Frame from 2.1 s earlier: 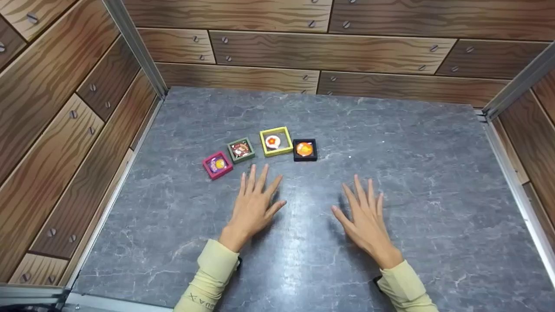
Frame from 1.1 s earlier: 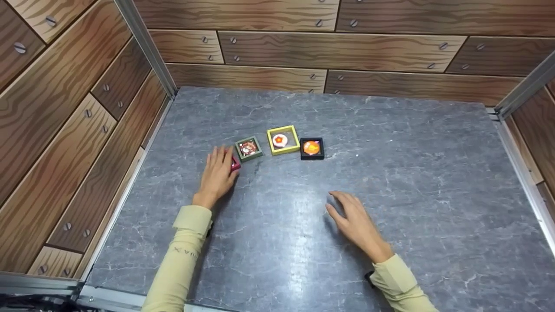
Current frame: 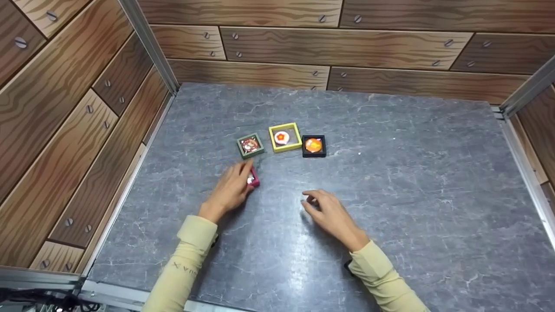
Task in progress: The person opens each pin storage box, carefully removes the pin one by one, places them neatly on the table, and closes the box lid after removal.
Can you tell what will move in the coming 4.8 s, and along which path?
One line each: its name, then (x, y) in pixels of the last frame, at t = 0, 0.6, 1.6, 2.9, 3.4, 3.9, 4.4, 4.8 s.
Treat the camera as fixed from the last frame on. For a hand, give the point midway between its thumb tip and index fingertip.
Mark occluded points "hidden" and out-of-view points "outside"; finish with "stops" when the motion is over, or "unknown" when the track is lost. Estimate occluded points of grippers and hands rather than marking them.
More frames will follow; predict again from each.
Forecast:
pink square pin box: (251, 178) (280, 198) (301, 214) (293, 216) (281, 207) (273, 203) (267, 197) (267, 192)
purple and yellow round pin: (251, 179) (278, 199) (299, 216) (295, 210) (284, 203) (278, 199) (273, 193) (272, 188)
left hand: (263, 176) (292, 200) (309, 222) (294, 218) (286, 204) (275, 199) (268, 195) (267, 190)
right hand: (310, 201) (300, 202) (313, 207) (314, 212) (298, 210) (293, 207) (289, 203) (287, 198)

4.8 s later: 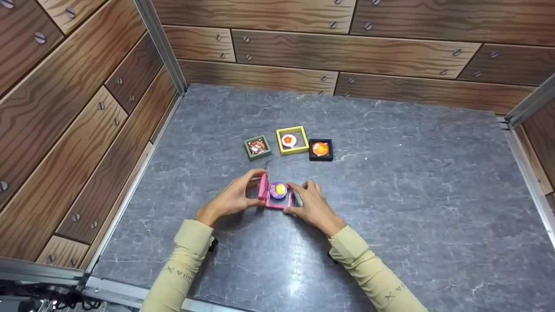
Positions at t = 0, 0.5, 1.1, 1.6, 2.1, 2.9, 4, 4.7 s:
purple and yellow round pin: (278, 190) (278, 192) (277, 192) (278, 192) (294, 193) (328, 197) (353, 202) (362, 205)
right hand: (294, 201) (294, 200) (283, 195) (284, 195) (299, 195) (332, 199) (357, 205) (365, 208)

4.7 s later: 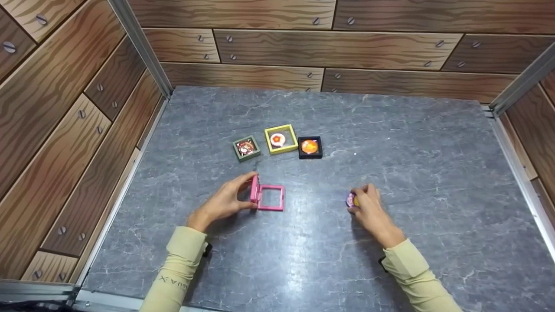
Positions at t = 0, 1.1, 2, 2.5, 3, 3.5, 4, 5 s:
left hand: (265, 193) (265, 192) (269, 193) (272, 194) (278, 196) (281, 199) (283, 200) (281, 193)
right hand: (356, 203) (353, 192) (289, 191) (273, 186) (280, 186) (287, 189) stops

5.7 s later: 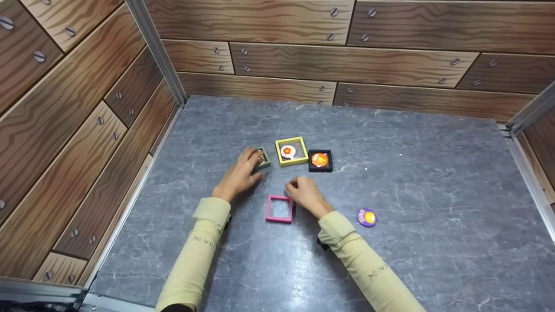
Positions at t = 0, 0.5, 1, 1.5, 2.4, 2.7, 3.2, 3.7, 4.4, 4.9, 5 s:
green square pin box: (261, 158) (261, 158) (265, 169) (269, 176) (278, 190) (287, 200) (297, 208) (305, 212) (311, 212) stops
dark red illustrated round pin: (260, 158) (260, 158) (263, 169) (268, 176) (277, 191) (284, 200) (295, 208) (302, 213) (308, 214) stops
left hand: (272, 167) (271, 160) (275, 170) (279, 180) (289, 194) (297, 205) (305, 213) (313, 217) (317, 217) stops
right hand: (293, 190) (285, 182) (285, 178) (287, 179) (297, 192) (305, 202) (312, 205) (320, 209) (328, 209) (328, 215) (327, 216)

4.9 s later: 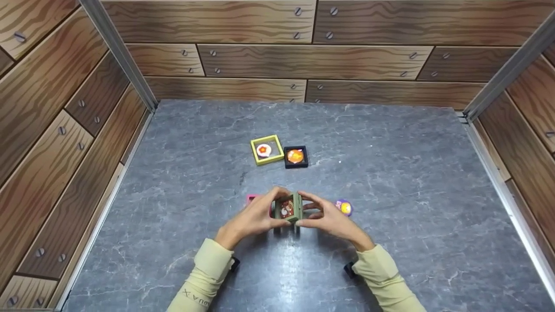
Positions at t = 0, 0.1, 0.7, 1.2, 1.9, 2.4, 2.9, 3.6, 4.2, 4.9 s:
dark red illustrated round pin: (287, 209) (287, 209) (292, 211) (292, 210) (291, 210) (292, 208) (292, 206) (290, 207) (304, 207) (315, 208)
right hand: (306, 209) (305, 210) (308, 215) (309, 214) (308, 214) (308, 212) (296, 210) (295, 214) (308, 210) (320, 211)

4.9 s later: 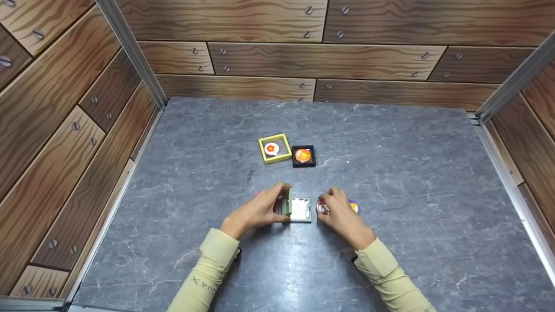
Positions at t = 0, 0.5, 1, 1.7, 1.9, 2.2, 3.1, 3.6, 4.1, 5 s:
left hand: (298, 207) (298, 206) (298, 207) (299, 206) (300, 207) (304, 207) (309, 208) (308, 212) (309, 214) (294, 192)
right hand: (327, 211) (327, 212) (324, 203) (300, 194) (301, 195) (306, 195) (315, 199) (314, 201) (314, 202) (314, 190)

